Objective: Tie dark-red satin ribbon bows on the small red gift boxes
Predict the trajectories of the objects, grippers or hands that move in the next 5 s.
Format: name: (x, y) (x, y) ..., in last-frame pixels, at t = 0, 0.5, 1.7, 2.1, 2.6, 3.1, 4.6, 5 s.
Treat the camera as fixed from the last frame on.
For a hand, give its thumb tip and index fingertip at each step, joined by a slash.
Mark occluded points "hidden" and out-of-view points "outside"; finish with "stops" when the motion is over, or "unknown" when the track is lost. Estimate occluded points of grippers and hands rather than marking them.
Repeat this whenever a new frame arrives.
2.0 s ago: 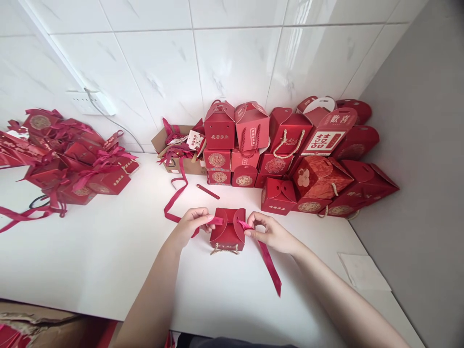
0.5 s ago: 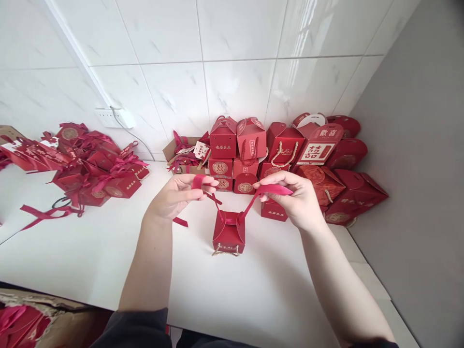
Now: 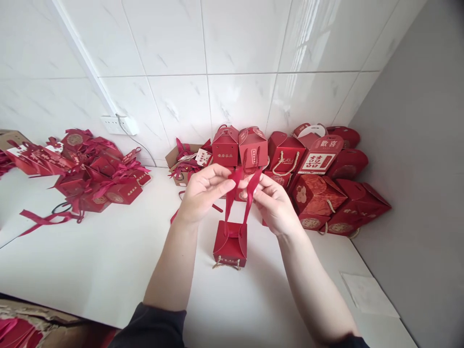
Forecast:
small red gift box with rope handles: (231, 245) (231, 245) (237, 244) (240, 246) (243, 245) (244, 245) stops
dark-red satin ribbon: (239, 198) (244, 198) (244, 201) (247, 202) stops
left hand: (236, 182)/(236, 173) (254, 183)/(254, 180) (250, 179)/(241, 161) (244, 247)/(249, 220) (245, 248)/(243, 223) (247, 247)/(244, 235) (249, 240)/(252, 237) (245, 237)/(243, 233)
right hand: (250, 187)/(247, 186) (250, 184)/(247, 178) (249, 183)/(249, 185) (252, 188)/(253, 190) (253, 183)/(260, 191) (249, 189)/(255, 195) (252, 184)/(258, 193) (257, 182)/(265, 192)

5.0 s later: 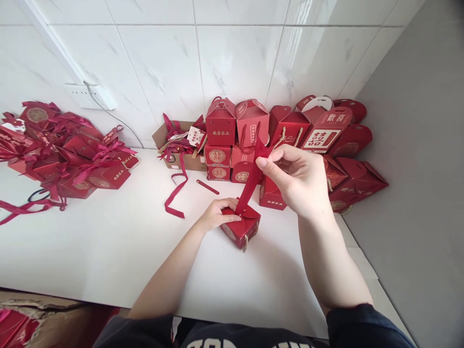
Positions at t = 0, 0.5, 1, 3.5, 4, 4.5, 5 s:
small red gift box with rope handles: (241, 225) (245, 231) (246, 231) (244, 234) (242, 231) (239, 233) (238, 237)
dark-red satin ribbon: (251, 183) (248, 188) (248, 189) (224, 228) (228, 221) (240, 224) (228, 227)
left hand: (242, 220)/(239, 215) (245, 228)/(248, 223) (249, 227)/(250, 226) (248, 224)/(240, 225) (249, 225)/(243, 226) (240, 226)/(240, 227) (244, 227)/(241, 231)
right hand: (260, 160)/(267, 171) (251, 164)/(259, 175) (262, 160)/(259, 158) (233, 220)/(234, 221) (250, 216)/(254, 221) (249, 235)/(255, 242) (245, 239)/(250, 246)

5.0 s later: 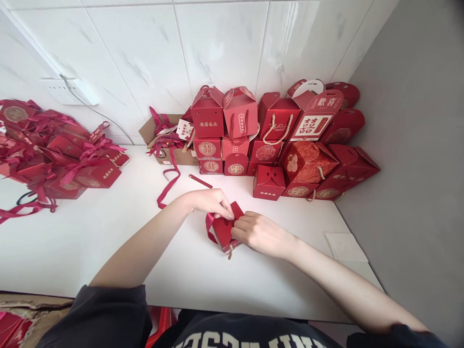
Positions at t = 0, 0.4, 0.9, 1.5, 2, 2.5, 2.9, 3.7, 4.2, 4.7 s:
small red gift box with rope handles: (228, 230) (234, 231) (233, 216) (235, 219) stops
dark-red satin ribbon: (218, 221) (239, 230) (226, 220) (230, 224) (231, 224) (232, 223) (231, 224) (243, 207) (245, 210) (242, 211)
left hand: (233, 221)/(232, 224) (232, 225)/(234, 225) (232, 205)/(233, 208) (230, 211)/(234, 211) stops
right hand: (235, 232)/(241, 239) (240, 213)/(235, 212) (240, 209)/(236, 208) (244, 211)/(240, 208) (245, 210)/(241, 210) (246, 212)/(236, 206) (246, 211)/(234, 202) (263, 197)/(255, 191) (267, 200)/(258, 197) (241, 203)/(242, 216)

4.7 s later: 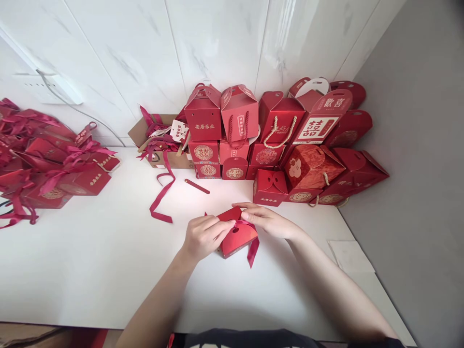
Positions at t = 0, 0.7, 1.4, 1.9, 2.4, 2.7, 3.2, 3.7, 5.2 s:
dark-red satin ribbon: (244, 223) (236, 227) (235, 227) (235, 229) (235, 238) (234, 236) (234, 237) (235, 237) (241, 236)
left hand: (228, 223)/(231, 226) (229, 229)/(224, 231) (220, 227)/(211, 236) (218, 231)/(207, 239) (223, 235)/(215, 246) (227, 243)/(215, 249) (225, 246)/(211, 252) (223, 246)/(210, 253) (226, 231)/(226, 233)
right hand: (242, 215)/(243, 228) (242, 226)/(257, 230) (250, 221)/(263, 230) (253, 223)/(263, 231) (243, 239)/(254, 245) (244, 229)/(249, 235) (245, 226)/(253, 233) (250, 232)/(259, 239) (251, 246)/(261, 251)

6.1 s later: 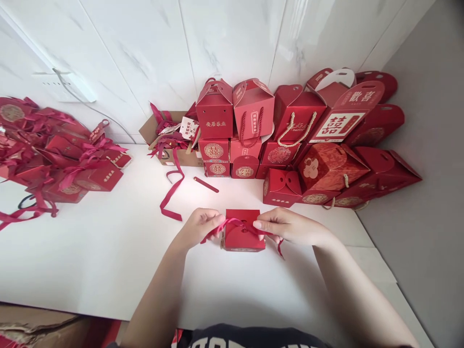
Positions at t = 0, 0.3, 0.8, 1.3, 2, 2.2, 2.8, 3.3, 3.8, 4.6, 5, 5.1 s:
dark-red satin ribbon: (241, 224) (242, 225) (243, 226) (242, 228) (247, 230) (247, 229) (249, 228) (238, 227) (246, 228) (239, 226) stops
left hand: (224, 216)/(217, 232) (234, 222)/(223, 234) (232, 233)/(218, 243) (231, 245)/(233, 246) (240, 226)/(241, 229) (241, 225)/(241, 229) (242, 228)/(242, 229) (243, 232)/(239, 231) (243, 227)/(238, 233) (239, 233)/(236, 222) (216, 216)/(213, 223) (223, 224)/(218, 231)
right hand: (254, 225)/(265, 240) (254, 223)/(264, 232) (256, 217)/(266, 226) (254, 219)/(265, 228) (263, 230)/(266, 238) (263, 235)/(261, 239) (259, 228)/(251, 231) (244, 227)/(233, 229) (250, 221)/(248, 220) (243, 229)/(247, 232) (267, 212)/(264, 227) (260, 214)/(261, 229)

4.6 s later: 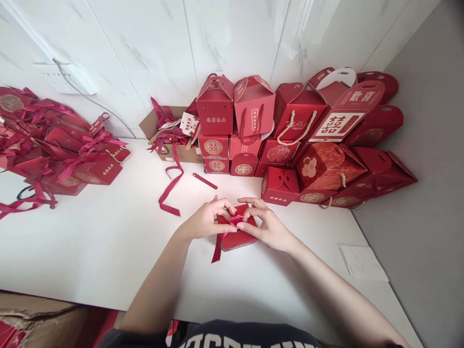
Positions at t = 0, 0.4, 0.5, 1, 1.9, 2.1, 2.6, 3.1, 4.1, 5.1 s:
small red gift box with rope handles: (237, 229) (238, 229) (238, 229) (238, 229) (238, 236) stops
dark-red satin ribbon: (236, 221) (239, 222) (239, 223) (237, 224) (242, 224) (244, 224) (238, 227) (233, 232) (236, 227) (236, 230)
left hand: (236, 229)/(233, 217) (213, 211)/(211, 218) (220, 219)/(215, 226) (225, 224)/(214, 234) (237, 225)/(236, 232) (238, 225)/(239, 230) (242, 234)/(242, 234) (240, 232)/(239, 235) (238, 229)/(224, 226) (237, 227)/(225, 227)
right hand: (240, 224)/(244, 227) (264, 208)/(261, 223) (257, 210)/(257, 225) (250, 222)/(258, 228) (249, 222)/(257, 229) (253, 225)/(258, 232) (244, 229)/(236, 230) (244, 230)/(233, 231) (238, 228)/(240, 226) (247, 233)/(242, 238)

